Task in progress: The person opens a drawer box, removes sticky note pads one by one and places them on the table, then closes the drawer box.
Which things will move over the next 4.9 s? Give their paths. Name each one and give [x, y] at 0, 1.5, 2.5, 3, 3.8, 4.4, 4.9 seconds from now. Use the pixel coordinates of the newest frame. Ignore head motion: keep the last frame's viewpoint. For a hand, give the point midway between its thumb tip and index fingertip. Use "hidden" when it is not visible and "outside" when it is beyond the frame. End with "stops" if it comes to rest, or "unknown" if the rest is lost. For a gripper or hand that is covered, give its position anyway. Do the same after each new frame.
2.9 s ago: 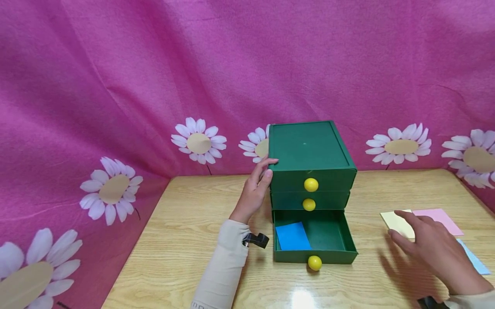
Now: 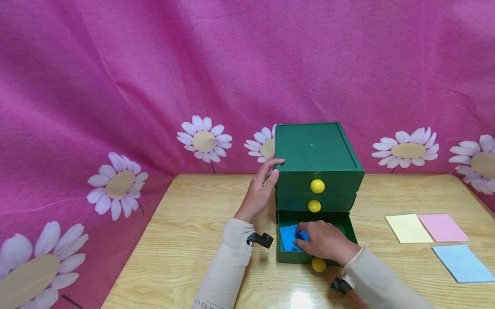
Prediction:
dark blue sticky note pad: [293, 239] [297, 232] [299, 229] [302, 228] [310, 228] [314, 226] [317, 228]
right hand: [295, 235] [299, 233] [303, 231] [304, 231] [310, 231] [315, 227] [320, 227]

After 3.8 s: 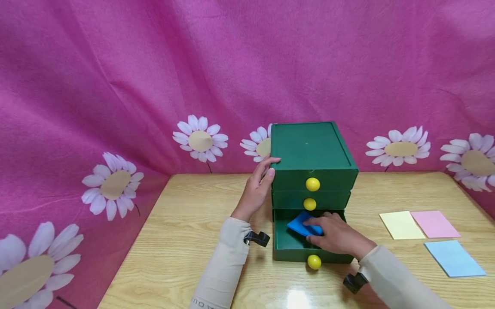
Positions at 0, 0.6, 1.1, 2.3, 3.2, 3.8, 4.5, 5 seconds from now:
dark blue sticky note pad: [306, 226] [309, 224] [313, 226] [339, 232] [367, 237] [379, 241] [402, 254] [413, 261]
right hand: [305, 229] [310, 225] [316, 225] [342, 233] [369, 237] [380, 241] [402, 253] [413, 262]

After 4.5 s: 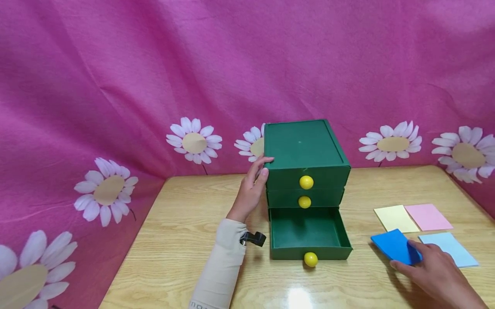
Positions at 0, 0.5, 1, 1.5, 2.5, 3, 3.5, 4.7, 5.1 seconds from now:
dark blue sticky note pad: [396, 248] [407, 255] [409, 257] [409, 257] [409, 255] [409, 256] [411, 252] stops
right hand: [397, 247] [407, 256] [408, 260] [408, 259] [408, 257] [410, 258] [401, 245] [359, 223] [342, 219]

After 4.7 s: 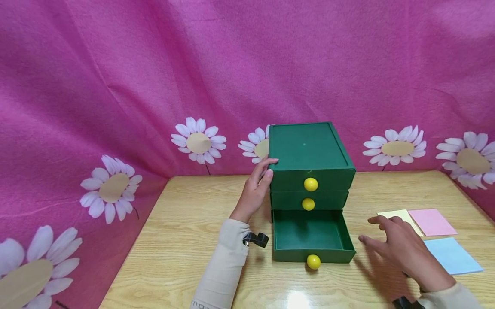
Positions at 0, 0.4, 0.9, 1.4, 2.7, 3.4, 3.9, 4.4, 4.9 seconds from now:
green drawer with yellow knob: [312, 239] [312, 239] [312, 239] [312, 239] [312, 238] [311, 236] [311, 230] [310, 226] [309, 222]
right hand: [362, 226] [346, 222] [332, 224] [323, 233] [310, 266] [310, 261] [307, 254] [306, 245] [305, 239]

